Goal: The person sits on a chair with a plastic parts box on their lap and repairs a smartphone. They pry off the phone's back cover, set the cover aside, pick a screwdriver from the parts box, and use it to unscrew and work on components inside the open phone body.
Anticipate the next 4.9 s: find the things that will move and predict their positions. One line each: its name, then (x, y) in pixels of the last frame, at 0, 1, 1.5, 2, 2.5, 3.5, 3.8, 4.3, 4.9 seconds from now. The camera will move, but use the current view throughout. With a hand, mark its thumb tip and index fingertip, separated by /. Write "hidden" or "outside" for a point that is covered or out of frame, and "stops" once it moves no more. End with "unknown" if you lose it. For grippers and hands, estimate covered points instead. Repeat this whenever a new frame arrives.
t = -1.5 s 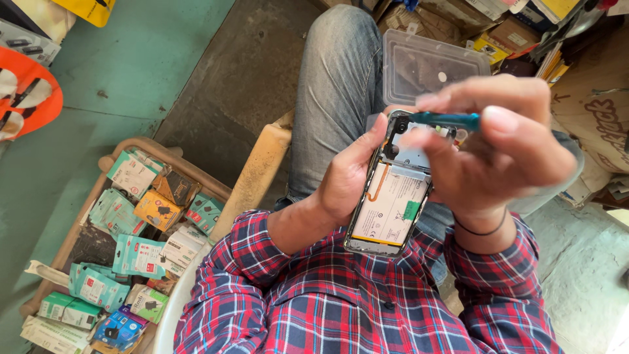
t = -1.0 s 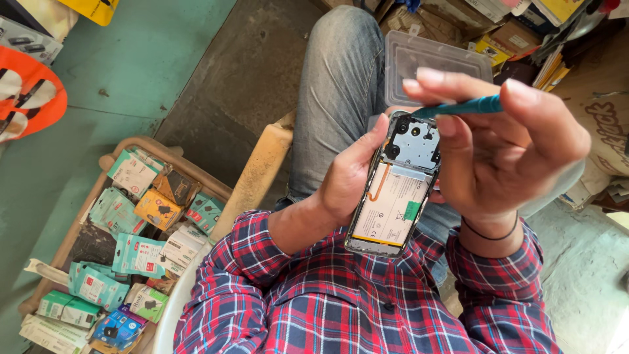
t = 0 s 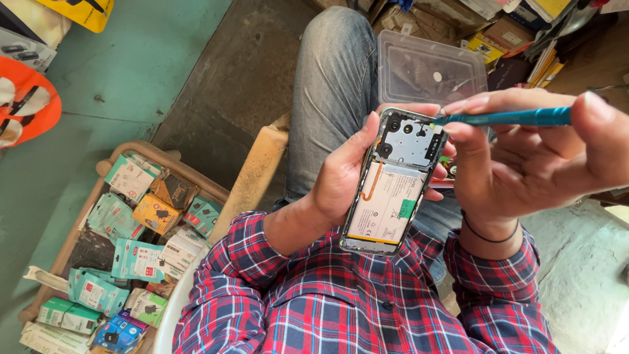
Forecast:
teal precision screwdriver: (501, 118) (428, 128) (433, 120) (436, 109) (444, 113) (515, 84) (506, 69) (541, 77) (428, 118)
left hand: (369, 110)/(425, 119) (376, 112)/(416, 130) (370, 124)/(414, 124) (376, 111)/(411, 128) (372, 116)/(415, 117) (375, 114)/(421, 107) (381, 114)/(399, 116) (395, 126)/(399, 131) (402, 132)/(406, 135)
right hand: (459, 120)/(587, 118) (415, 132)/(468, 119) (418, 122)/(501, 100) (421, 122)/(491, 90) (409, 126)/(507, 97) (469, 94)/(592, 69) (475, 79)/(585, 46) (491, 85)/(576, 54) (420, 126)/(418, 105)

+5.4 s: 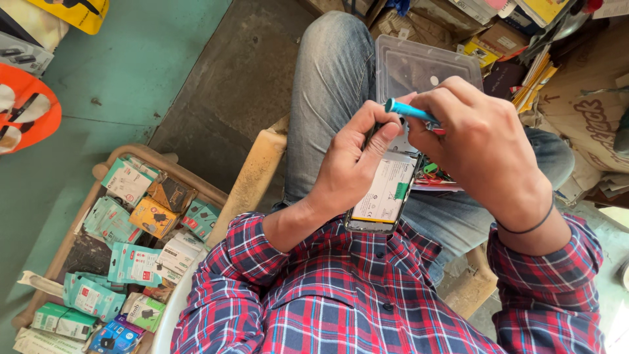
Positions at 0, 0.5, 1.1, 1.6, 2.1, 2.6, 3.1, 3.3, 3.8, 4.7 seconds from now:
opened smartphone body: (391, 171) (386, 165) (378, 162) (384, 169) (387, 170) (387, 172) (390, 173) (388, 172) (383, 161) (389, 155)
teal precision screwdriver: (413, 112) (423, 119) (394, 149) hidden hidden hidden hidden outside (448, 133) (461, 129)
left hand: (396, 127)/(396, 134) (387, 120)/(393, 121) (373, 113)/(378, 115) (375, 123)/(379, 128) (376, 124)/(379, 130) (376, 126)/(380, 130) (383, 125)/(388, 127) (385, 123)/(391, 123) (377, 115)/(381, 114) (373, 90)/(371, 86)
right hand: (405, 121)/(407, 104) (401, 130)/(413, 112) (389, 143)/(390, 118) outside outside outside outside (485, 159)/(510, 131) (394, 141)/(388, 129) (400, 136)/(395, 122)

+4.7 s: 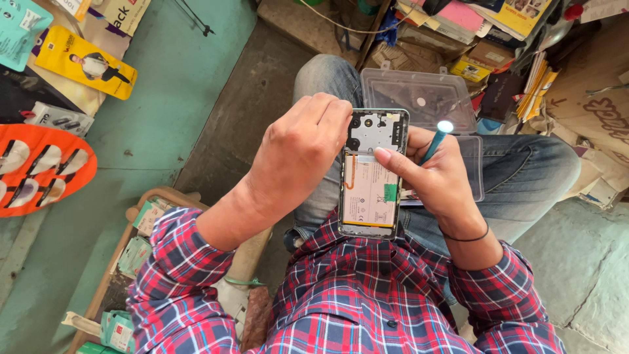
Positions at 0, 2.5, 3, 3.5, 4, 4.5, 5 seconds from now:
opened smartphone body: (374, 174) (398, 161) (400, 156) (431, 150) (395, 173) (373, 182) (375, 190)
teal precision screwdriver: (434, 145) (459, 140) (460, 136) (502, 136) (452, 160) (491, 139) (444, 135)
right hand: (380, 156)/(376, 144) (411, 139)/(401, 139) (413, 135)/(404, 132) (452, 133)/(443, 126) (410, 162)/(409, 159) (464, 136)/(474, 129) (424, 133)/(492, 134)

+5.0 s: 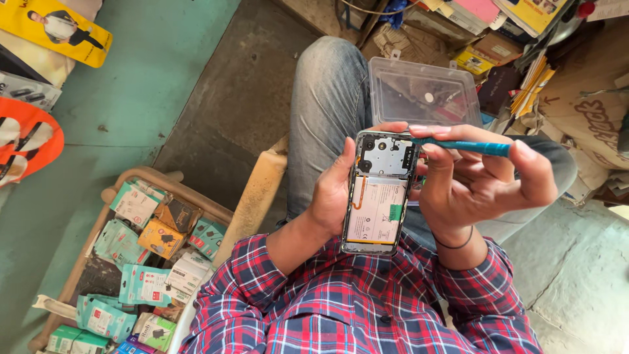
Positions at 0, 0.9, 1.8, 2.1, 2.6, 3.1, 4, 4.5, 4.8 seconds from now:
teal precision screwdriver: (460, 146) (451, 162) (422, 126) (426, 119) (424, 117) (444, 113) (430, 143) (429, 132) (436, 131)
right hand: (437, 140)/(513, 152) (429, 156)/(491, 170) (413, 136)/(459, 114) (409, 125)/(461, 101) (405, 128)/(465, 99) (422, 120)/(492, 103) (399, 144)/(463, 140) (404, 138)/(467, 119) (413, 140)/(480, 116)

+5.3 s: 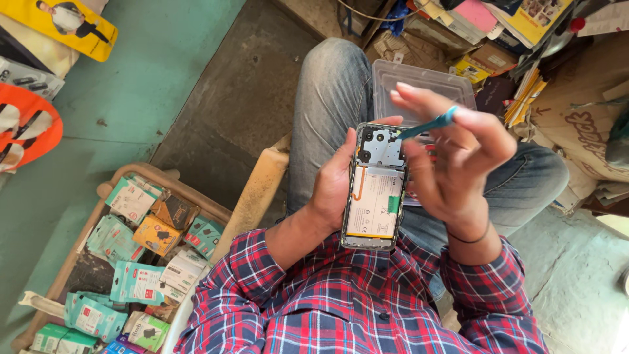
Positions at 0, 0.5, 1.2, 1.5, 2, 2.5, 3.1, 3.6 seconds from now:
teal precision screwdriver: (426, 127) (423, 124) (449, 117) (451, 112) (488, 95) (403, 122) (394, 120) (392, 140)
left hand: (349, 127)/(399, 122) (345, 128)/(393, 123) (347, 129)/(394, 113) (371, 143)/(389, 139) (381, 152)/(384, 153) (380, 152)/(382, 154) (383, 149)/(383, 151) (375, 137)/(380, 141)
right hand: (402, 145)/(459, 123) (406, 137)/(458, 115) (430, 123)/(497, 106) (434, 115)/(504, 91) (445, 107)/(471, 92) (396, 131)/(403, 120) (396, 129)/(401, 113) (391, 145)/(392, 128)

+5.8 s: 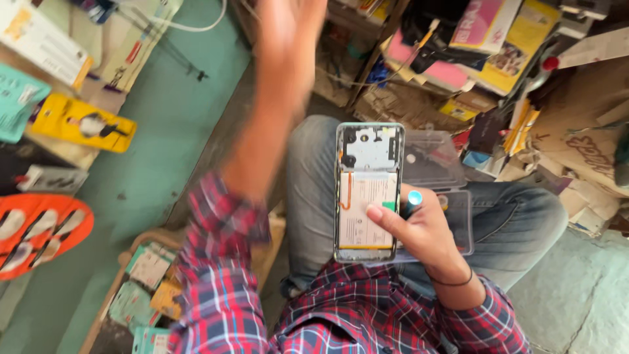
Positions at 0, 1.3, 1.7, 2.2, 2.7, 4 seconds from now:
opened smartphone body: (369, 193) (348, 247) (350, 247) (354, 247) (363, 244) (364, 242)
teal precision screwdriver: (410, 206) (368, 251) (362, 260) (347, 244) (338, 237) (350, 209)
left hand: outside (299, 181)/(356, 186) (304, 179)/(362, 182) (313, 175)/(366, 186) (323, 174)/(369, 173) (330, 174)/(369, 182)
right hand: (372, 213)/(365, 200) (359, 244)/(412, 253) (354, 250)/(391, 260) (340, 242)/(368, 244) (331, 238)/(346, 229) (345, 225)/(369, 204)

